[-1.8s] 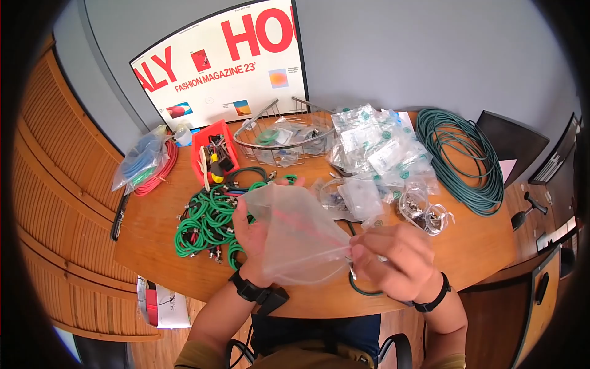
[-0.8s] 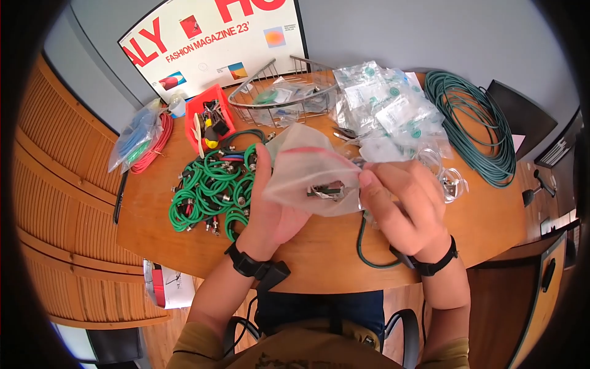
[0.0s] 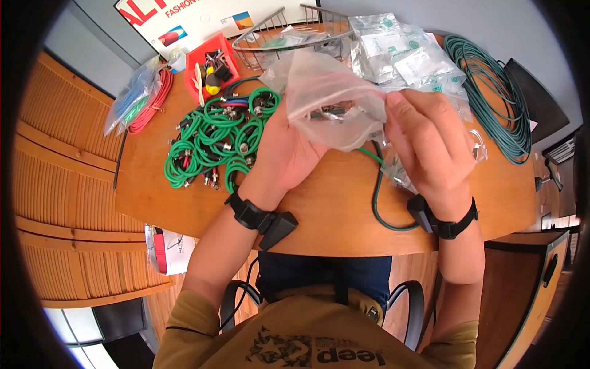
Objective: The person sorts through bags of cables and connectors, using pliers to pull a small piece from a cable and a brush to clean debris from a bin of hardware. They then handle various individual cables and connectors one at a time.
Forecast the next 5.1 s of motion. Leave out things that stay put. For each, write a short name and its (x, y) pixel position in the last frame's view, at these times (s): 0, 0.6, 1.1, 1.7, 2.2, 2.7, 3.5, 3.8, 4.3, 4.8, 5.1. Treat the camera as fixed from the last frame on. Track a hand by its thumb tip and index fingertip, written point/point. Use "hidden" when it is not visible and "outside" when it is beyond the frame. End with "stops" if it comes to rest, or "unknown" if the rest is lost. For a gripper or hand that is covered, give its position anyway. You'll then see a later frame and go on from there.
clear zip bag of cable scraps: (329, 100) (326, 100) (333, 101) (329, 105) (326, 97) (327, 99) (348, 100) (351, 112) (351, 113) (347, 115) (344, 117)
short red cable stub with stripped end: hidden hidden hidden hidden hidden hidden hidden hidden hidden (375, 117) (401, 109)
longer red cable offcut: (348, 83) (343, 86) (348, 79) (348, 88) (354, 102) (349, 98) hidden hidden hidden hidden (363, 132)
left hand: (295, 86)/(328, 72) (308, 91)/(327, 80) (301, 84)/(329, 71) (300, 91)/(329, 75) (297, 92)/(317, 79) (297, 91)/(317, 79) (316, 97)/(345, 86) (322, 101)/(345, 88) (322, 105)/(345, 93) (317, 106)/(343, 95) (317, 104)/(345, 91)
right hand: (393, 120)/(395, 98) (389, 122)/(391, 101) (395, 113)/(395, 97) (392, 113)/(391, 101) (388, 119)/(389, 117) (385, 125)/(384, 108) (390, 122)/(372, 98) (369, 128)/(363, 102) (369, 133)/(369, 114) (376, 127)/(381, 111) (394, 113)/(403, 101)

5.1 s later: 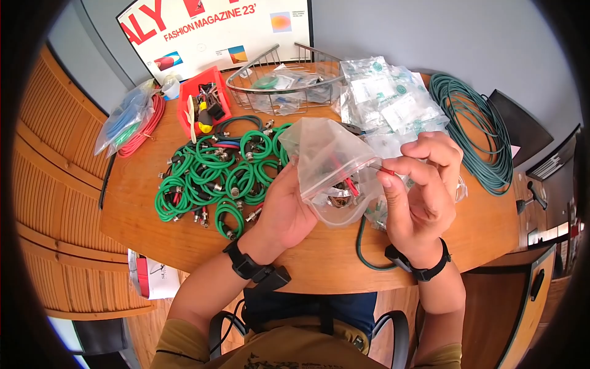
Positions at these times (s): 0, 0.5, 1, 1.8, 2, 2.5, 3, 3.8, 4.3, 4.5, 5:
clear zip bag of cable scraps: (332, 169) (328, 164) (319, 162) (323, 174) (319, 172) (321, 165) (319, 172) (324, 141) (344, 140) (344, 140) (345, 147)
short red cable stub with stripped end: (385, 171) (375, 171) (366, 171) (371, 179) (372, 181) (366, 177) (376, 177) (351, 178) (395, 143) (402, 138) hidden
longer red cable offcut: (348, 183) (338, 174) (329, 179) (315, 183) (311, 184) (311, 179) (309, 183) hidden hidden hidden hidden
left hand: (307, 156)/(333, 142) (292, 153)/(316, 139) (291, 151)/(316, 138) (295, 153)/(319, 142) (298, 160)/(324, 144) (286, 151)/(313, 137) (286, 152)/(311, 141) (289, 153)/(311, 134) (314, 157)/(331, 151) (319, 160)/(329, 147) (325, 168)/(322, 153)
right hand: (379, 173)/(388, 164) (386, 196)/(397, 190) (364, 197)/(342, 175) (373, 187)/(360, 168) (360, 185)/(368, 165) (365, 185)/(362, 170) (374, 184)/(375, 174) (355, 188)/(358, 177) (392, 150)/(391, 145) (398, 145)/(395, 140) (393, 154)/(379, 151)

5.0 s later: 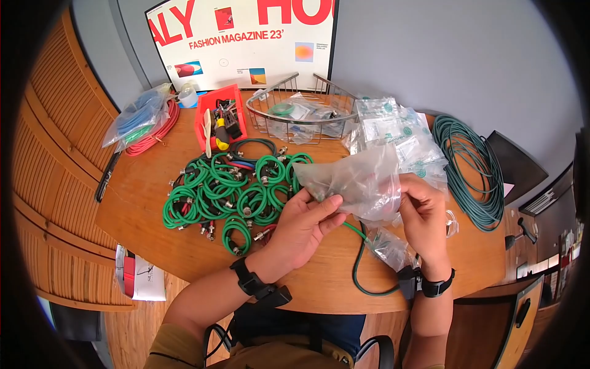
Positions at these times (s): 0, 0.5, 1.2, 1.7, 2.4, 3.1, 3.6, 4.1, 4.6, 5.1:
clear zip bag of cable scraps: (356, 183) (353, 181) (342, 178) (345, 196) (340, 167) stops
short red cable stub with stripped end: hidden hidden hidden hidden hidden hidden (378, 198) (366, 207) (366, 225) (348, 230)
short dark green cable stub: hidden (386, 187) (391, 188) (398, 193) (401, 168) (352, 214) (370, 268) (362, 295) (338, 242) hidden
left hand: (336, 200)/(333, 185) (324, 188)/(329, 185) (306, 184)/(324, 196) (319, 195)/(337, 204) (293, 177)/(305, 172) (347, 219)/(352, 211) (366, 273)/(362, 272) (365, 302)/(359, 297) (347, 252)/(344, 242) (334, 230)/(339, 224)
right hand: (397, 193)/(385, 189) (383, 197)/(380, 186) (406, 182)/(393, 181) (412, 184)/(395, 189) (415, 167)/(407, 171) (372, 214)/(371, 208) (386, 203)/(375, 192) (368, 212)/(364, 204) (371, 227)/(373, 217) (349, 238)/(354, 228)

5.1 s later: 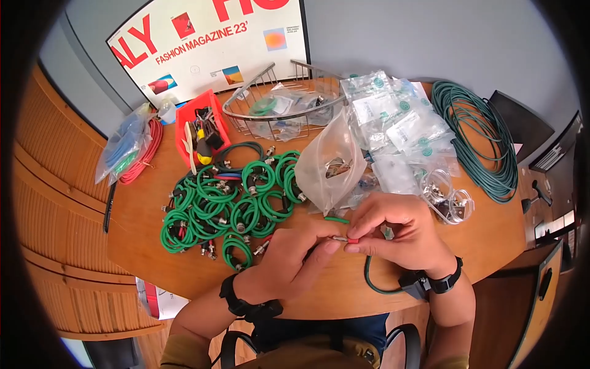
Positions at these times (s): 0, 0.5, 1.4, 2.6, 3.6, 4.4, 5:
short red cable stub with stripped end: (348, 240) (346, 245) (334, 243) (331, 249) (335, 245) (332, 237) (331, 239)
left hand: (332, 241)/(337, 234) (330, 247)/(335, 245) (325, 242)/(324, 248) (327, 248)/(324, 254) (325, 242)/(323, 249) (322, 232)/(321, 244) (322, 230)/(323, 247)
right hand: (351, 249)/(354, 238) (343, 255)/(354, 244) (340, 253)/(338, 234) (334, 260)/(332, 250) (338, 252)/(339, 239) (339, 244)/(331, 229) (336, 245)/(337, 238)

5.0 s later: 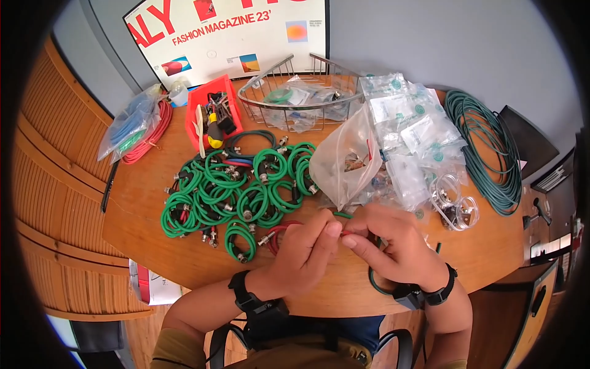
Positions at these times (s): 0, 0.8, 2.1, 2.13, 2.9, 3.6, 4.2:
right hand: (349, 239)/(350, 232) (348, 237)/(345, 246) (349, 240)/(347, 231) (350, 239)/(349, 227) (349, 243)/(353, 246) (351, 234)/(352, 227) (349, 228)/(351, 220)

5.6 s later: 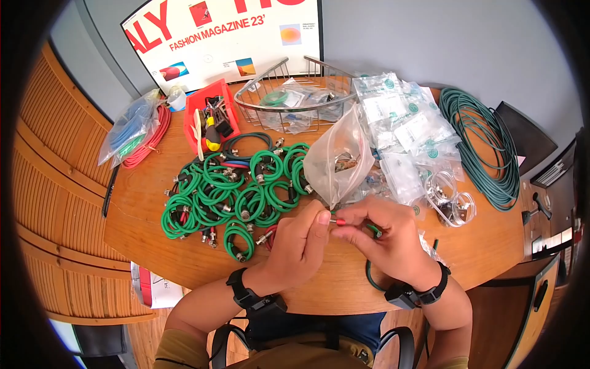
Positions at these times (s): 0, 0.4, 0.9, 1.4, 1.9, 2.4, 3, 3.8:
clear zip bag of cable scraps: (338, 157) (338, 157) (338, 157) (338, 157) (338, 157) (338, 157) (332, 159) (347, 129)
short red cable stub with stripped end: (338, 221) (340, 222) (341, 222) (339, 221) (341, 220) (338, 218) (353, 151) hidden
left hand: (326, 211)/(321, 231) (328, 213)/(322, 232) (327, 213)/(323, 233) (324, 210)/(322, 230) (325, 210)/(323, 231) (322, 208)/(320, 229) (311, 204)/(316, 227) (303, 193)/(308, 200)
right hand: (342, 227)/(344, 221) (339, 230)/(341, 226) (339, 229)/(342, 225) (340, 231)/(340, 226) (337, 231)/(340, 226) (340, 228)/(343, 220) (361, 164)/(354, 146) (405, 97)/(386, 105)

